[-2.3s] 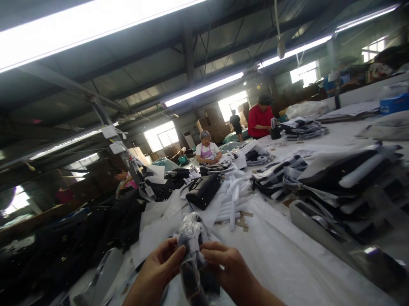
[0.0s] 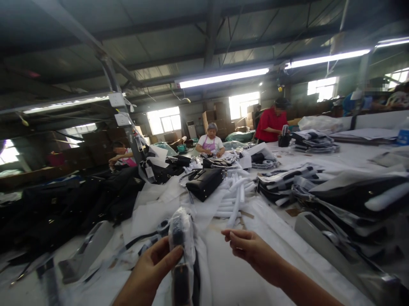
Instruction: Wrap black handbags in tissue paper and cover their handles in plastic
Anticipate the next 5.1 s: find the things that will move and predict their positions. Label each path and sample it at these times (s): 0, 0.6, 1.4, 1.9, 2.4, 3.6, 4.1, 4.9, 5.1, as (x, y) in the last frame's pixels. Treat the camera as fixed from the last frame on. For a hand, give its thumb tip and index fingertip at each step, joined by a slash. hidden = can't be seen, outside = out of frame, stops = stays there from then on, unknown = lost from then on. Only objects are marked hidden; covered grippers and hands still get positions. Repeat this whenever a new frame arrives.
black handbag with plastic-wrapped handle: (185, 265) (184, 276) (184, 275) (181, 280) (177, 281) (181, 287) (186, 286) (189, 290) (191, 293)
small brown paper strip: (226, 232) hidden hidden hidden (193, 256) (181, 260) hidden hidden hidden
left hand: (181, 244)/(185, 236) (183, 247)/(185, 235) (182, 252)/(182, 235) (180, 250)/(177, 229) (174, 255)/(164, 227) (176, 261)/(175, 246) (178, 260)/(178, 245) (174, 269)/(171, 264) (177, 269)/(178, 257)
right hand: (228, 235)/(220, 233) (189, 243)/(188, 253) (181, 251)/(179, 257) (188, 250)/(179, 257) (188, 261)/(177, 253) (182, 262)/(182, 260) (179, 257)/(181, 255) (178, 262)/(184, 261) (179, 263)/(187, 263)

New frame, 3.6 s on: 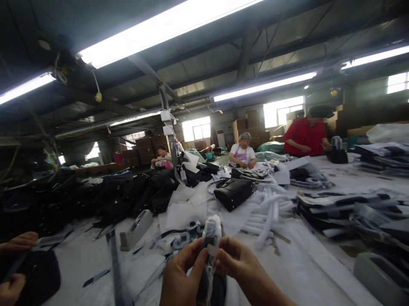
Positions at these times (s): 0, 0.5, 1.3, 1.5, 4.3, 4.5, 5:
black handbag with plastic-wrapped handle: (213, 272) (216, 274) (219, 278) (221, 281) (227, 263) (224, 267) (216, 269)
small piece of clear tape: hidden hidden hidden hidden outside outside (213, 247)
left hand: (210, 248)/(208, 239) (210, 250)/(210, 239) (206, 257)/(205, 252) (209, 258)/(210, 249) (218, 244)/(207, 229) (223, 248)/(212, 230) (216, 251)/(211, 228)
right hand: (215, 251)/(213, 252) (212, 247)/(212, 249) (211, 252)/(215, 255) (212, 252)/(217, 257) outside (266, 278)/(263, 286) (214, 247)/(221, 264)

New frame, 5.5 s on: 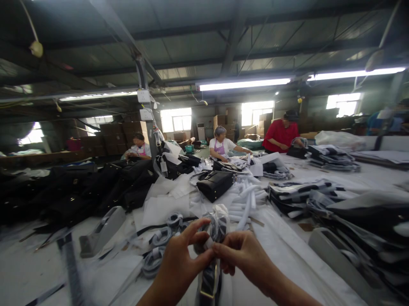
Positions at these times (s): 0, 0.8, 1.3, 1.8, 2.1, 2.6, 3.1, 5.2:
black handbag with plastic-wrapped handle: (210, 268) (214, 254) (212, 261) (214, 263) (215, 264) (224, 262) (218, 255) (199, 247)
small piece of clear tape: (209, 244) (211, 247) (213, 249) (217, 249) (218, 249) hidden hidden hidden
left hand: (212, 252)/(208, 221) (213, 253)/(207, 224) (213, 247)/(204, 224) (218, 247)/(207, 223) (219, 245)/(207, 224) (226, 252)/(214, 229) (220, 244)/(208, 227) (176, 196)/(175, 199)
right hand: (212, 244)/(218, 262) (214, 246)/(220, 262) (214, 255)/(211, 263) (222, 250)/(225, 251) (222, 248)/(222, 264) (219, 251)/(213, 248) (222, 244)/(225, 217) unknown

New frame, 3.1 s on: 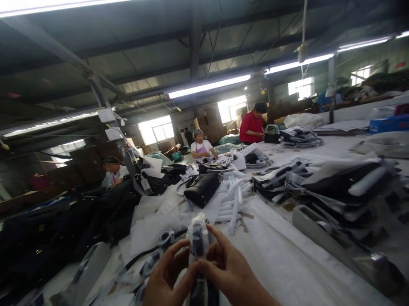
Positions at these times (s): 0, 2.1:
black handbag with plastic-wrapped handle: (200, 272) (182, 268)
left hand: (198, 261)/(189, 243) (151, 219)/(152, 222)

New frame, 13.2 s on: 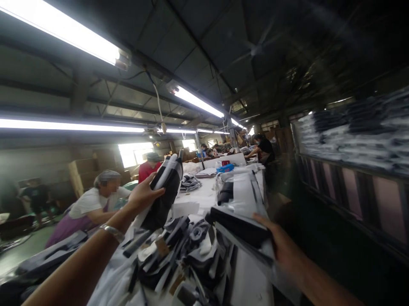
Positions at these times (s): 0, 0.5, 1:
black handbag with plastic-wrapped handle: (246, 236) (216, 246) (193, 253)
black handbag with white foam-covered handle: (161, 194) (95, 211) outside
left hand: (164, 188)/(158, 173) (103, 199)/(96, 174) outside/(29, 252)

